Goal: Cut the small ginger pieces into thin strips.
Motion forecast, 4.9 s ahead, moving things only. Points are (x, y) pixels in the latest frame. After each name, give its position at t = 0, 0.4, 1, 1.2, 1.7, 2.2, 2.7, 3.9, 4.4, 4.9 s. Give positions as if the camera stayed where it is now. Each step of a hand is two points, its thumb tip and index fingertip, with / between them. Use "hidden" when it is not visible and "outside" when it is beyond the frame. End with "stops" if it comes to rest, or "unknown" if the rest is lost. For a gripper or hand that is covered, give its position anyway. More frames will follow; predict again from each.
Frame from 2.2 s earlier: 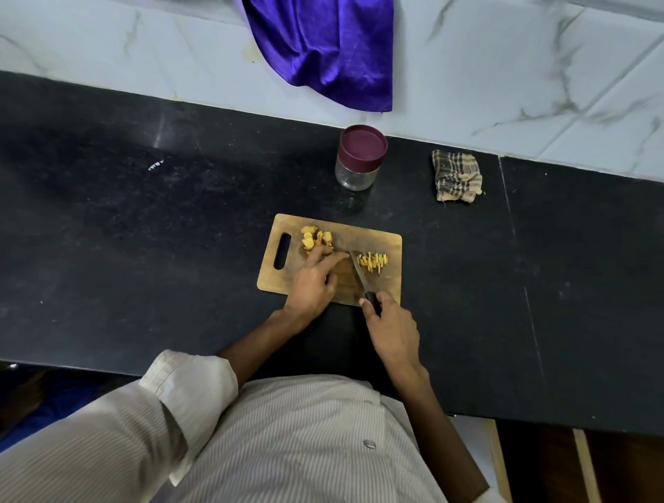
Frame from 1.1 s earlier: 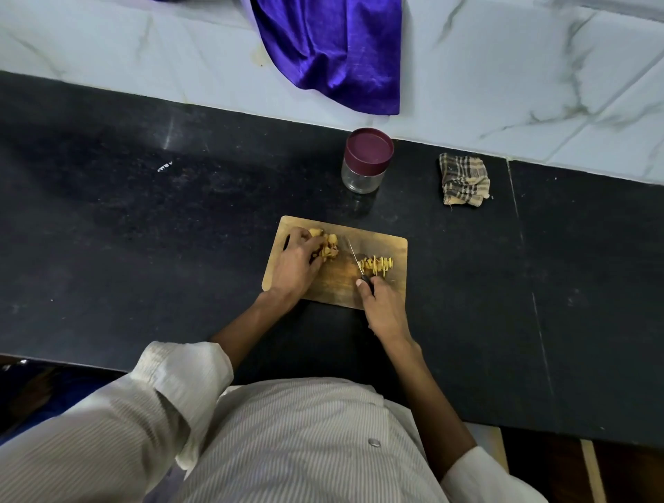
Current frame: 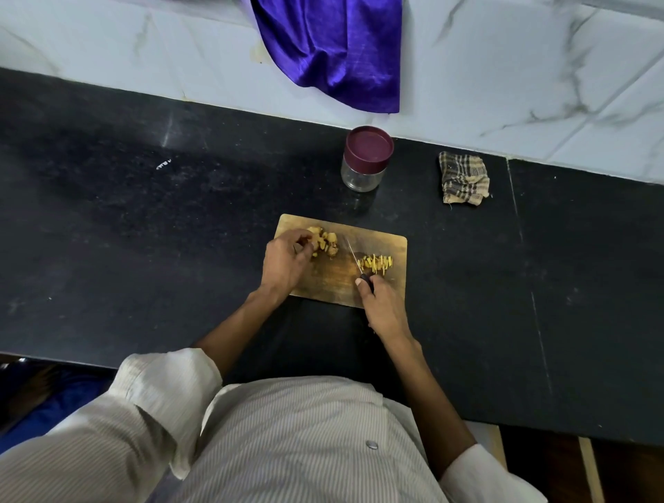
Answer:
black-handled knife: (359, 268) (359, 267) (359, 268) (359, 268) (365, 269) (363, 275) (365, 276) (360, 278) stops
small ginger piece: hidden hidden hidden (314, 241) (352, 259) (341, 261) (342, 260) (348, 262) stops
left hand: (310, 242)/(312, 234) (311, 238)/(313, 239) (319, 240)/(318, 237) (313, 237)/(313, 235) (350, 257)/(352, 251) (337, 265)/(338, 255) (335, 264)/(334, 255) (343, 260)/(343, 251) stops
right hand: (357, 277)/(359, 287) (359, 278)/(360, 287) (357, 278)/(359, 287) (358, 278)/(360, 289) (364, 283)/(363, 291) (365, 288)/(359, 301) (364, 288)/(359, 302) (361, 288)/(363, 295) (362, 296)/(364, 305) (357, 290)/(359, 299)

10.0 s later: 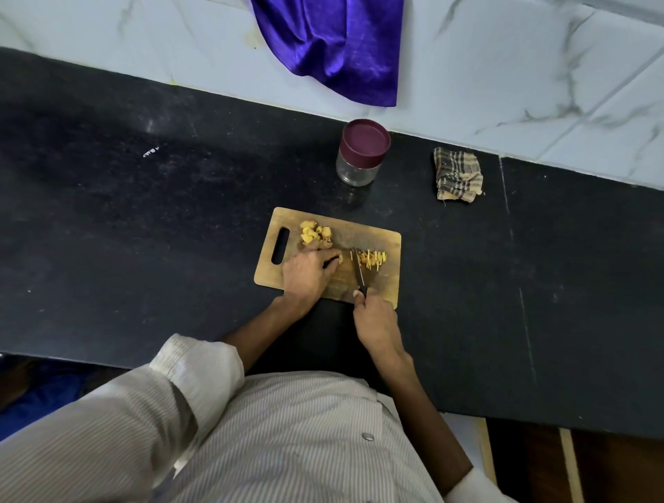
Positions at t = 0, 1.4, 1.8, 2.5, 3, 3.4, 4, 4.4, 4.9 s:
black-handled knife: (361, 278) (349, 284) (354, 277) (343, 283) (357, 279) (347, 281) (349, 279) (349, 280) (355, 279)
small ginger piece: hidden hidden hidden hidden hidden hidden hidden (315, 248) (340, 258)
left hand: (337, 257)/(337, 248) (333, 270)/(336, 259) (333, 272)/(334, 264) (323, 273)/(328, 263) (322, 271)/(329, 262) (316, 259)/(321, 252) (321, 254)/(318, 240) (322, 255)/(317, 252) (337, 256)/(338, 253)
right hand: (357, 289)/(358, 298) (351, 300)/(355, 306) (351, 289)/(355, 297) (344, 294)/(347, 303) (353, 291)/(355, 301) (347, 293)/(347, 304) (350, 294)/(351, 304) stops

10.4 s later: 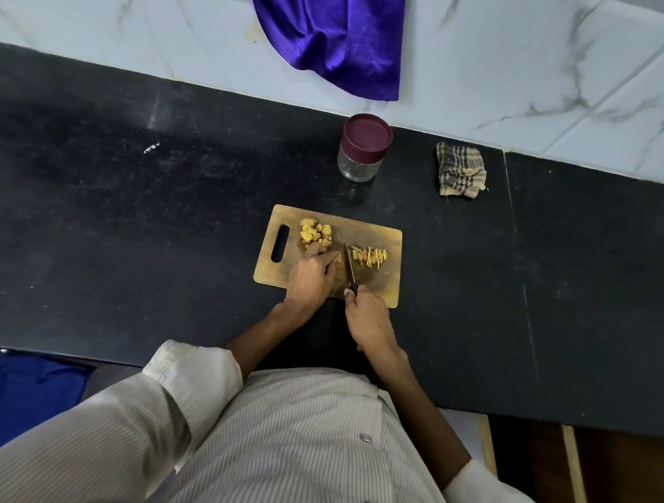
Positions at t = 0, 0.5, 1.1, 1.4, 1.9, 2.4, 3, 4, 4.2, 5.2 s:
left hand: (330, 262)/(332, 252) (329, 267)/(332, 256) (332, 267)/(335, 258) (323, 268)/(331, 253) (322, 271)/(332, 253) (328, 272)/(333, 257) (331, 271)/(334, 259) (315, 269)/(324, 256) (316, 269)/(325, 256) (329, 248)/(319, 238)

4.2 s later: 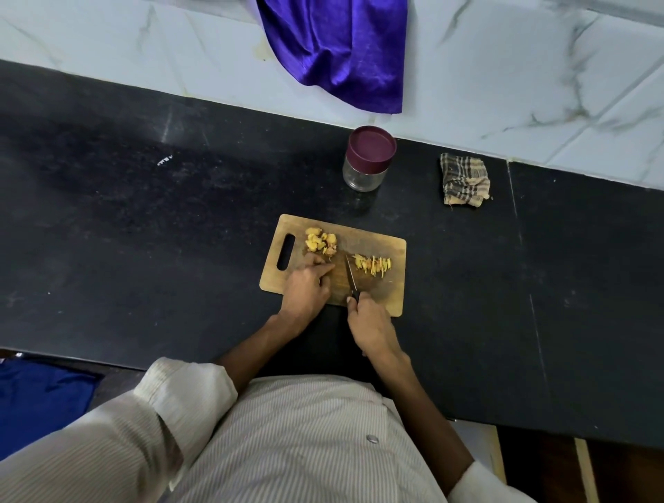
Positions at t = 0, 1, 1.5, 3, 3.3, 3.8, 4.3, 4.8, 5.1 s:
black-handled knife: (352, 283) (358, 271) (356, 270) (356, 270) (358, 271) (360, 278) (360, 280) (356, 279) (354, 280)
small ginger piece: hidden hidden hidden (308, 232) (340, 258) (340, 265) stops
left hand: (321, 276)/(330, 263) (334, 256)/(324, 246) (324, 249)/(325, 242) (305, 233)/(306, 223) (337, 256)/(335, 247) (330, 265)/(335, 253) (342, 266)/(335, 255) (340, 264)/(340, 251) (340, 266)/(341, 254)

